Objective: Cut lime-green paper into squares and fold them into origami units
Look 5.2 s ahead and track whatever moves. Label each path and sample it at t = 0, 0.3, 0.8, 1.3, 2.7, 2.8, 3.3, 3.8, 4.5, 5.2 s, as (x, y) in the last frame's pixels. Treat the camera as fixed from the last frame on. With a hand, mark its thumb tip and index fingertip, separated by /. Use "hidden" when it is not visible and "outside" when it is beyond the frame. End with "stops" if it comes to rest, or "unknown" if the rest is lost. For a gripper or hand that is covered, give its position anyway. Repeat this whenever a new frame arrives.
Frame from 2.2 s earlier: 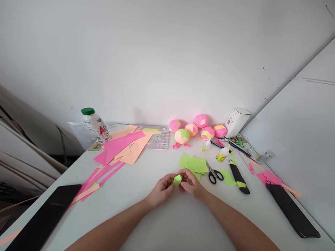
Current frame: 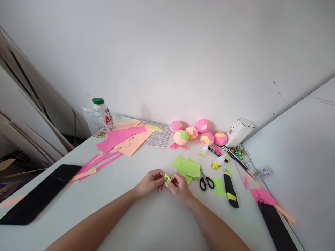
left hand: (169, 178)/(166, 179) (167, 177)/(163, 181) (168, 179)/(162, 183) (167, 180)/(161, 184) (168, 179)/(162, 183) (168, 179)/(162, 183) (169, 178)/(164, 184) (166, 180)/(161, 186) (166, 181)/(162, 189) (167, 180)/(166, 183)

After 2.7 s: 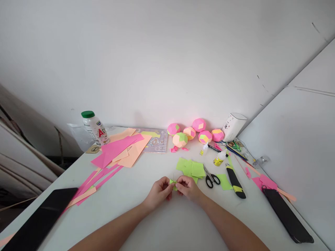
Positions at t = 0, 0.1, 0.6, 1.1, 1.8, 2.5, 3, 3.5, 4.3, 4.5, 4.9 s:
left hand: (175, 183)/(169, 188) (175, 183)/(169, 189) (176, 182)/(171, 189) (174, 185)/(170, 192) (174, 186)/(171, 195) (175, 184)/(173, 187) (174, 184)/(173, 191) stops
right hand: (175, 185)/(178, 187) (174, 185)/(178, 188) (174, 187)/(179, 190) (174, 189)/(179, 191) (175, 187)/(178, 190) (175, 185)/(177, 191) (174, 187)/(179, 192) stops

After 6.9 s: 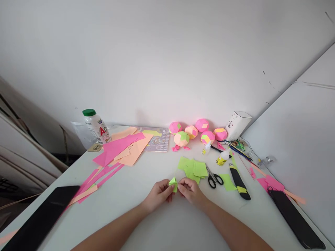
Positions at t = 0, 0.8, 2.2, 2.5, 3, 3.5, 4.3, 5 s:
folded lime-green origami unit: (173, 183) (176, 181) (180, 179) (182, 177) (182, 181) (183, 184) (186, 188) (186, 187)
left hand: (176, 184)/(173, 192) (175, 181)/(174, 191) (183, 182)/(179, 187) (182, 181)/(177, 186) (181, 186)/(175, 189) (182, 189)/(176, 194) (183, 192)/(175, 197) (184, 192)/(177, 198)
right hand: (178, 186)/(180, 189) (177, 187)/(176, 189) (182, 180)/(183, 179) (182, 181)/(186, 174) (182, 187)/(180, 178) (185, 191)/(183, 183) (188, 194)/(185, 185) (187, 194)/(184, 185)

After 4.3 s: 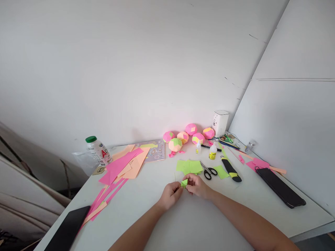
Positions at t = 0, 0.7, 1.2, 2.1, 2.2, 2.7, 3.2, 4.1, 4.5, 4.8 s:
folded lime-green origami unit: (184, 183) (184, 183) (185, 183) (183, 181) (183, 180) (185, 181) (183, 183) (182, 198) stops
left hand: (182, 188)/(177, 194) (183, 187)/(178, 194) (183, 188)/(177, 193) (180, 181)/(178, 189) (180, 181)/(179, 188) (182, 181)/(179, 189) (182, 181)/(180, 186) (180, 178)/(181, 183) stops
right hand: (187, 188)/(183, 181) (187, 189)/(182, 182) (187, 189)/(182, 183) (185, 187)/(183, 180) (185, 186)/(182, 180) (183, 182)/(186, 185) (183, 184)/(184, 185) (183, 192)/(182, 190) (184, 199)/(178, 196) (182, 196)/(180, 193)

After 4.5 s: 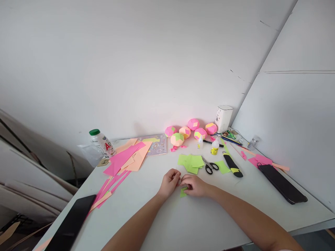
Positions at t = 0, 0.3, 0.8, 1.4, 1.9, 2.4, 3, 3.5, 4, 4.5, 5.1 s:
folded lime-green origami unit: (184, 192) (182, 191) (184, 183) (185, 177) (184, 178) (184, 178) (185, 178) (185, 178) (185, 178) (185, 177) (183, 178)
left hand: (180, 172)/(180, 176) (181, 174)/(181, 179) (181, 174)/(182, 179) (183, 176)/(182, 180) (183, 176)/(184, 177) (185, 180)/(188, 183) (184, 180)/(186, 185) (184, 181)/(187, 185) (183, 181)/(187, 184) (184, 180)/(187, 184) (177, 169)/(179, 167)
right hand: (185, 192)/(179, 189) (183, 189)/(181, 186) (182, 187)/(189, 186) (183, 179)/(186, 181) (184, 180)/(184, 181) (185, 178)/(185, 177) (185, 179)/(187, 178) (185, 180)/(186, 178) (184, 180)/(186, 178) (185, 178)/(186, 179) (183, 180)/(183, 177)

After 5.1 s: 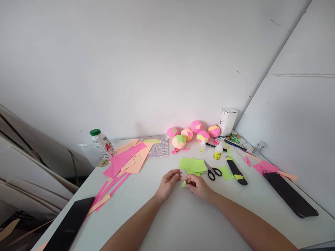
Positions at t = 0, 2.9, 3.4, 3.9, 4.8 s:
folded lime-green origami unit: (184, 184) (169, 171) stops

